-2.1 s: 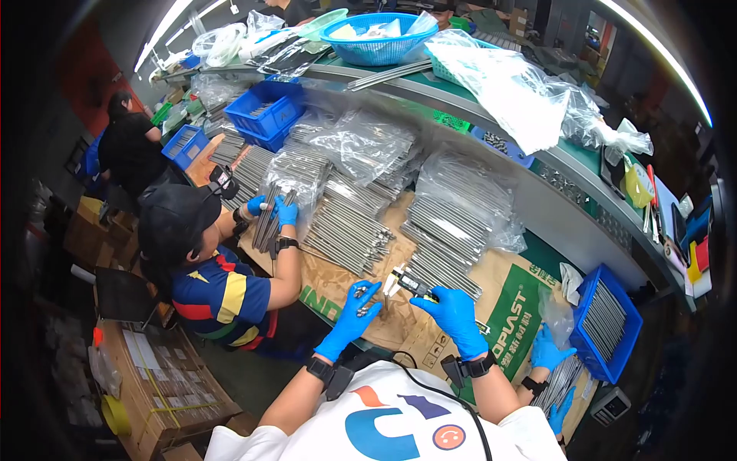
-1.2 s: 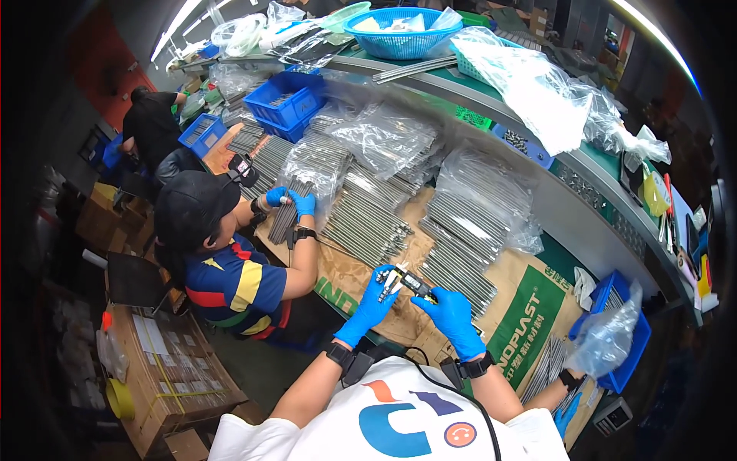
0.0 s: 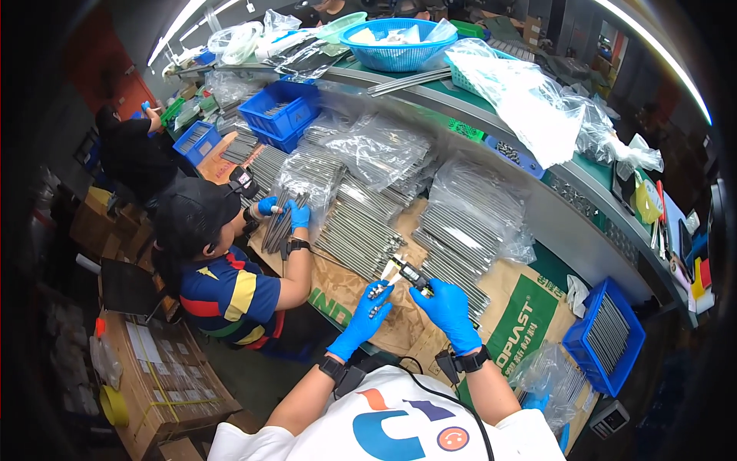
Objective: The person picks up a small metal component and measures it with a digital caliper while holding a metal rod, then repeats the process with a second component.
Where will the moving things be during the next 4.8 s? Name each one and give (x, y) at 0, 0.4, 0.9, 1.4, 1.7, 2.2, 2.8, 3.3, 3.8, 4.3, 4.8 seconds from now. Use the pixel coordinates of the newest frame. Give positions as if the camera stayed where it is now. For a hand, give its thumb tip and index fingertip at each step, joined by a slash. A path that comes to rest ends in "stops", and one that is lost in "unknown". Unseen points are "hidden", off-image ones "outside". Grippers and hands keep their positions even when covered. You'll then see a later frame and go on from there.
digital caliper: (412, 274) (406, 298) (419, 297) (411, 278) (409, 297) (412, 302) (418, 277) (401, 297) (405, 306) (424, 290) (451, 272)
bundle of metal rods: (375, 298) (379, 297) (377, 302) (378, 297) (380, 294) (383, 294) (375, 303) (378, 291) (382, 293) (373, 305) (411, 284)
left hand: (388, 308)/(391, 285) (393, 304)/(386, 281) (391, 311)/(392, 288) (390, 307)/(394, 291) (396, 303)/(390, 280) (400, 310)/(395, 283) (388, 312)/(391, 294) (393, 302)/(388, 277) (398, 309)/(392, 279) (389, 314)/(392, 297) (414, 292)/(421, 286)
right hand: (409, 293)/(427, 294) (407, 317)/(426, 316) (418, 313)/(438, 315) (409, 294)/(428, 292) (409, 311)/(427, 309) (410, 321)/(432, 321) (418, 297)/(438, 295) (406, 314)/(423, 310) (407, 324)/(429, 323) (424, 309)/(442, 307) (447, 285)/(457, 290)

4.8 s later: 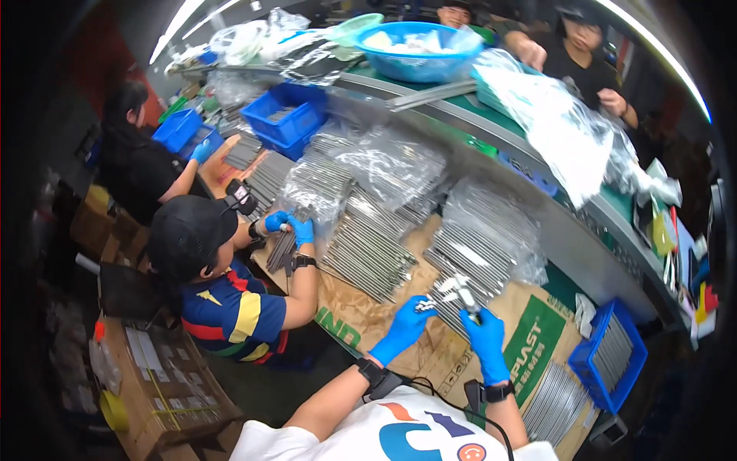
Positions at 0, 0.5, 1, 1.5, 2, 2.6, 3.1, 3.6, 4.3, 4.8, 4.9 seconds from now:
digital caliper: (466, 298) (513, 317) (491, 321) (480, 322) (489, 349) (489, 426) (475, 428) (465, 427) (476, 397) (434, 330) (429, 327)
bundle of metal rods: (424, 307) (422, 303) (374, 247) hidden hidden hidden hidden hidden hidden hidden hidden
bundle of metal rods: hidden hidden hidden hidden hidden (453, 320) (447, 322) (443, 326) (420, 342) (397, 344) (400, 344)
left hand: (426, 315)/(434, 309) (443, 319)/(447, 316) (394, 266)/(400, 257) (371, 303)/(362, 285) (365, 317)/(360, 305) (462, 332)/(470, 327) (459, 333)/(465, 329) (455, 334)/(456, 335) (437, 345)/(441, 336) (412, 348)/(416, 336) (413, 349)/(418, 336)
right hand: (462, 313)/(471, 316) (508, 329)/(510, 338) (486, 335)/(492, 344) (479, 337)/(486, 342) (479, 364)/(488, 368) (475, 434)/(480, 438) (464, 437)/(470, 442) (455, 436)/(462, 439) (465, 408)/(471, 413) (426, 349)/(428, 344) (421, 343)/(421, 338)

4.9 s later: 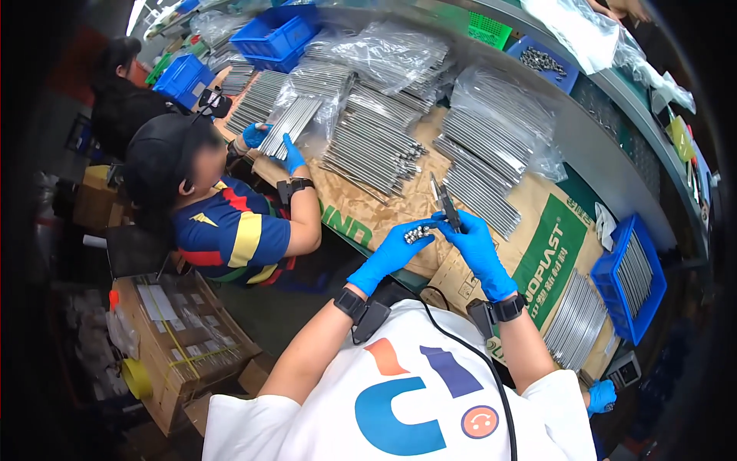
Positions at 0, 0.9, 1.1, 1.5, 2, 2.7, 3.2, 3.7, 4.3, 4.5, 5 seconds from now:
digital caliper: (447, 207) (428, 205) (423, 209) (426, 199) (428, 213) (513, 188) (505, 195) (473, 210) (487, 186) (484, 182) (454, 186)
bundle of metal rods: (416, 234) (419, 222) (416, 221) (420, 210) (407, 221) (400, 224) (392, 218) (385, 212) (403, 192) (409, 202) (395, 210)
single metal rod: hidden hidden hidden hidden hidden (466, 201) (430, 198) (419, 206) hidden hidden hidden
left hand: (431, 238)/(434, 224) (436, 226)/(429, 193) (438, 227)/(431, 190) (442, 218)/(439, 194) (418, 214)/(423, 207) (411, 222)/(418, 215) (398, 204)/(403, 198) (385, 210)/(386, 187) (403, 188)/(405, 179) (419, 198)/(422, 189) (407, 207)/(410, 197)
right hand: (440, 227)/(439, 221) (428, 226)/(430, 206) (430, 222)/(428, 202) (438, 209)/(430, 190) (435, 219)/(435, 213) (498, 194)/(498, 190) (484, 202)/(479, 198) (462, 210)/(456, 208) (462, 210)/(454, 207) (472, 203)/(466, 204) (458, 207)/(469, 187)

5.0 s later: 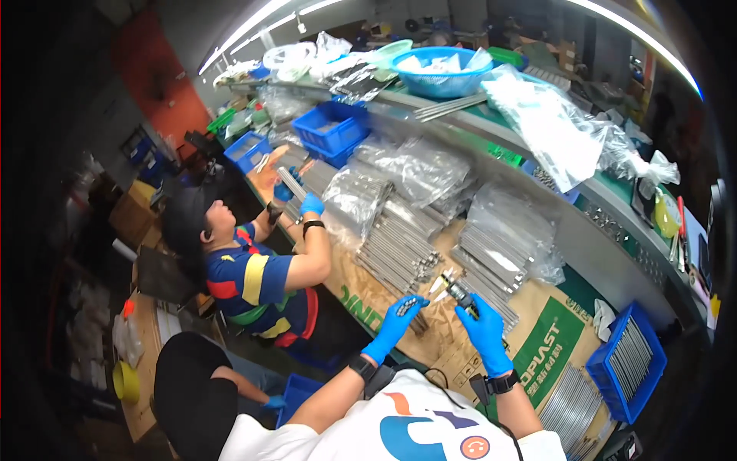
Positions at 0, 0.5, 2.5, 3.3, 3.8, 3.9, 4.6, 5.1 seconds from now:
digital caliper: (457, 292) (454, 302) (455, 306) (454, 300) (451, 307) (452, 307) (462, 301) (457, 293)
bundle of metal rods: (408, 308) (416, 314) (418, 320) (416, 319) (416, 318) (416, 318) (414, 324) (415, 312)
left hand: (417, 306)/(421, 298) (428, 316)/(429, 308) (431, 320)/(430, 302) (431, 321)/(429, 303) (433, 319)/(432, 302) (434, 319)/(433, 302) (431, 328)/(430, 299) (429, 319)/(429, 296)
right hand: (457, 309)/(469, 294) (454, 320)/(466, 315) (455, 322)/(471, 323) (452, 316)/(467, 317) (452, 322)/(467, 323) (452, 322)/(467, 324) (464, 318)/(478, 319) (453, 311)/(467, 310)

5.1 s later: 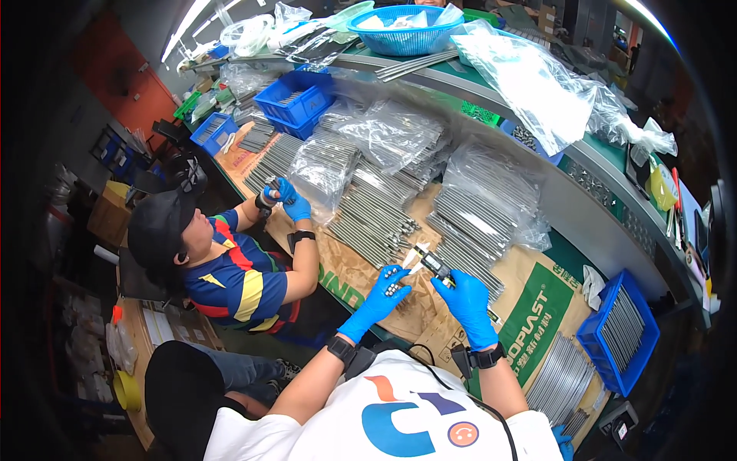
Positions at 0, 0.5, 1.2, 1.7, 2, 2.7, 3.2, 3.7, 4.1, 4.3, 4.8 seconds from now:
digital caliper: (434, 264) (427, 278) (440, 276) (427, 262) (424, 274) (441, 269) (434, 266) (426, 282) (438, 276) (442, 265) (429, 274)
right hand: (431, 283)/(446, 281) (427, 294)/(445, 296) (441, 293)/(461, 297) (427, 280)/(444, 282) (425, 291)/(443, 293) (442, 286)/(462, 290) (432, 285)/(447, 286) (426, 299)/(446, 301) (438, 294)/(459, 298) (443, 282)/(461, 284) (429, 289)/(444, 286)

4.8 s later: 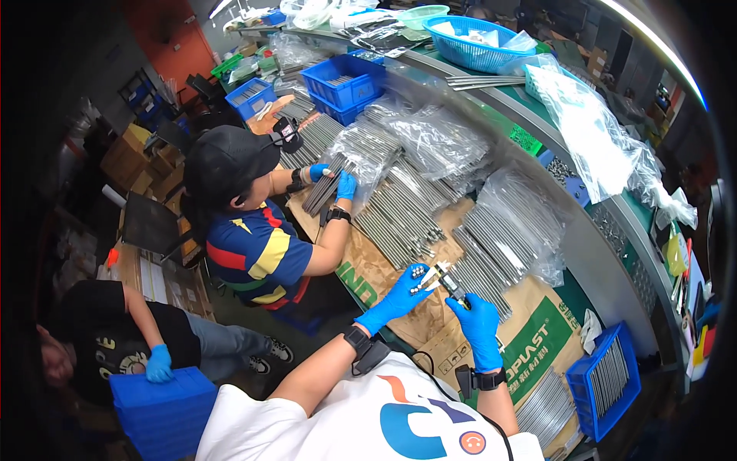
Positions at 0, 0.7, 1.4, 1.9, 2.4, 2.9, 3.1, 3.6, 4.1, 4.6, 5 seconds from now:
digital caliper: (451, 285) (456, 289) (462, 276) (447, 291) (460, 289) (458, 273) (445, 286) (441, 295) (457, 297) (469, 287) (517, 296)
bundle of metal rods: (417, 278) (415, 286) (420, 275) (422, 280) (410, 289) (416, 282) (413, 274) (417, 278) (409, 280) (440, 290) (481, 281)
left hand: (430, 290)/(427, 270) (430, 299)/(433, 279) (433, 291)/(433, 271) (434, 295)/(431, 271) (421, 303)/(426, 283) (423, 296)/(431, 280) (420, 290)/(426, 269) (428, 294)/(429, 269) (425, 302)/(431, 277) (448, 300)/(448, 282) (479, 291)/(485, 280)
right hand: (449, 299)/(462, 300) (452, 306)/(469, 310) (457, 293)/(469, 296) (445, 309)/(459, 314) (458, 308)/(475, 315) (450, 290)/(466, 295) (443, 303)/(458, 307) (438, 312)/(455, 316) (455, 314)/(472, 321) (463, 299)/(475, 306) (510, 307)/(511, 315)

